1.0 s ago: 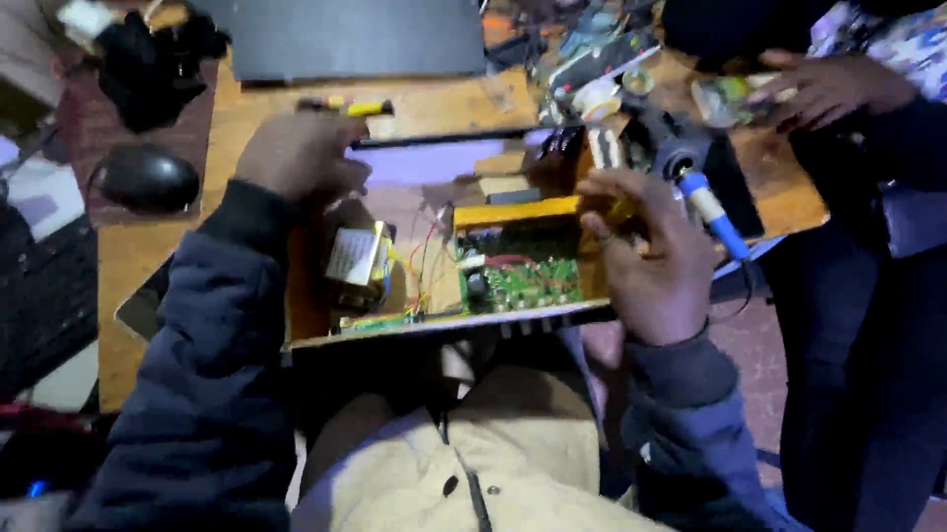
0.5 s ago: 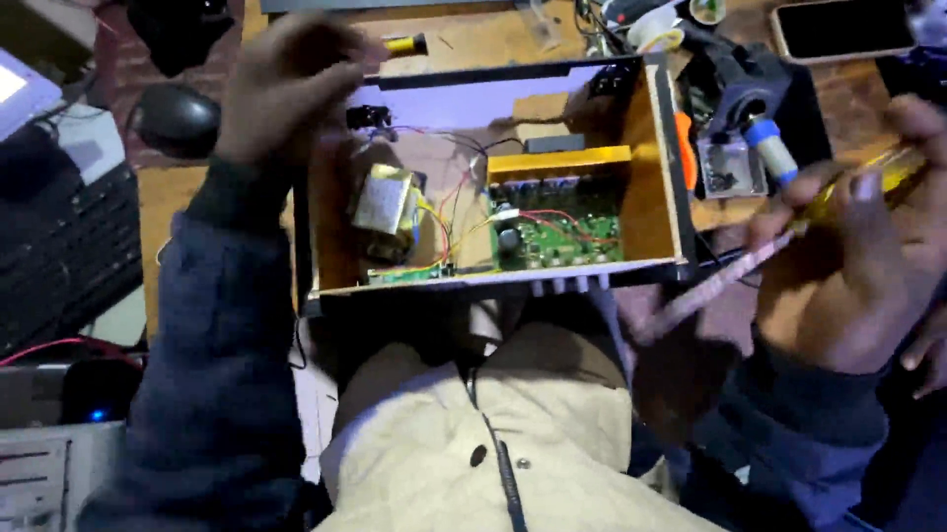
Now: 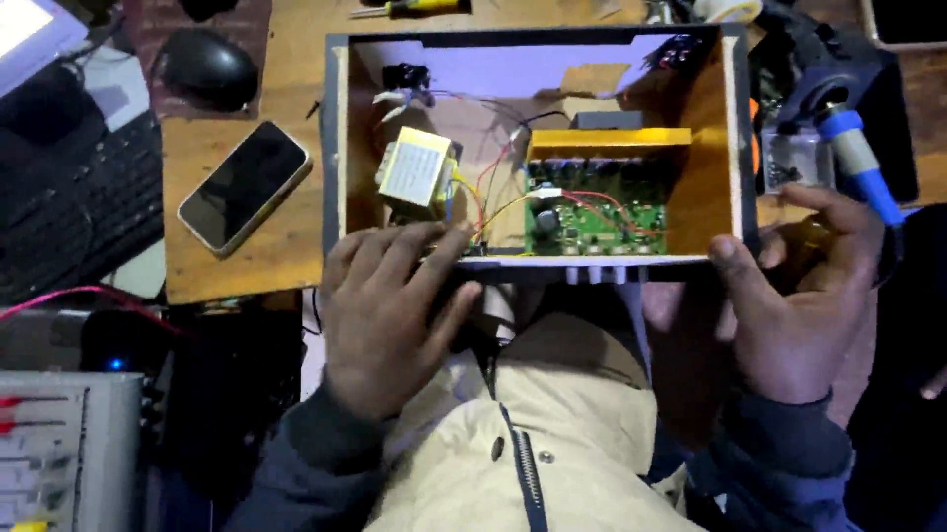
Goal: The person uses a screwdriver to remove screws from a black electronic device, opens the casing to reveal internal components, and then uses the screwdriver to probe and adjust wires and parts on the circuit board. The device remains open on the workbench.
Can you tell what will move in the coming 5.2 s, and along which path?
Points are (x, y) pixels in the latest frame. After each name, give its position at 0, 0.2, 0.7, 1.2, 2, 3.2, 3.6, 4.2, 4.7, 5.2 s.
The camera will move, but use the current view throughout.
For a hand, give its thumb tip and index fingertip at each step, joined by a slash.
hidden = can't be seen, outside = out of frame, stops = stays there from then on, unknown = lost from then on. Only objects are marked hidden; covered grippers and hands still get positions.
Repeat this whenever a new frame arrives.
open black device casing with circuit board: (536, 152) (535, 154) (535, 152) (529, 149) (523, 138) (527, 138) (529, 135) (530, 141) (515, 151) (514, 149)
large screwdriver with translucent amber handle: (796, 245) (790, 243) (785, 240) (804, 206) (797, 209) (800, 217) (705, 304) (794, 308) (778, 107) (791, 107)
left hand: (476, 284)/(467, 228) (467, 266)/(460, 233) (469, 265)/(445, 243) (490, 258)/(463, 241) (490, 259)/(462, 227) (491, 258)/(464, 220) stops
right hand: (719, 234)/(793, 200) (737, 236)/(788, 201) (737, 233)/(783, 201) (747, 199)/(804, 160) (774, 179)/(769, 167) (785, 185)/(769, 174) (679, 281)/(676, 294) (826, 266)/(777, 263) (729, 96)/outside (760, 75)/(800, 28)

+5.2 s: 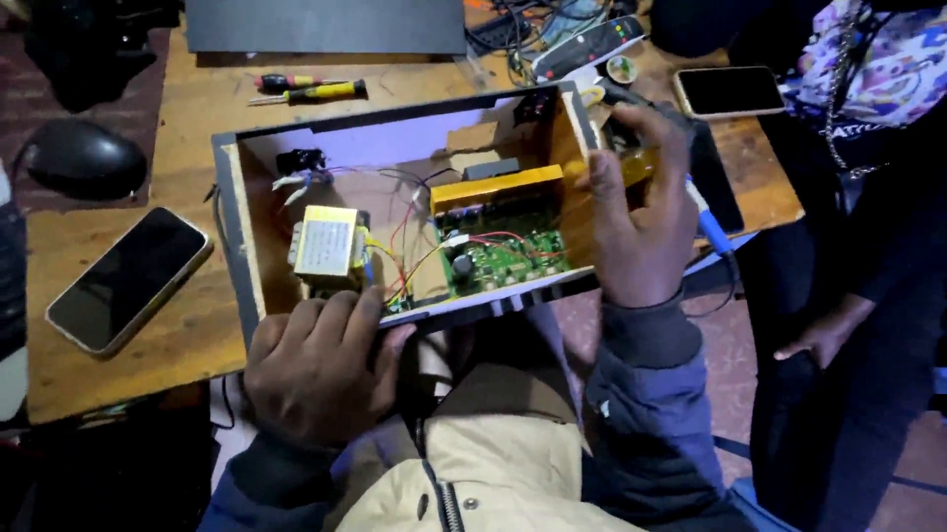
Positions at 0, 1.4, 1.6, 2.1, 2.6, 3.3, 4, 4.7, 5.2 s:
open black device casing with circuit board: (414, 219) (419, 214) (423, 212) (424, 215) (427, 210) (427, 203) (435, 206) (432, 212) (442, 209)
left hand: (403, 327)/(377, 287) (199, 282)/(224, 201) (380, 327)/(367, 263) (424, 320)/(403, 277) (422, 323)/(406, 271) (338, 261)/(322, 245) (330, 259)/(319, 283) (315, 248)/(304, 216) (294, 212)/(315, 220)
right hand: (601, 149)/(620, 114) (598, 147)/(610, 131) (598, 148)/(610, 130) (599, 148)/(611, 134) (603, 152)/(611, 134) (610, 144)/(612, 133) (616, 149)/(619, 137) (608, 153)/(614, 147) (607, 151)/(611, 145)

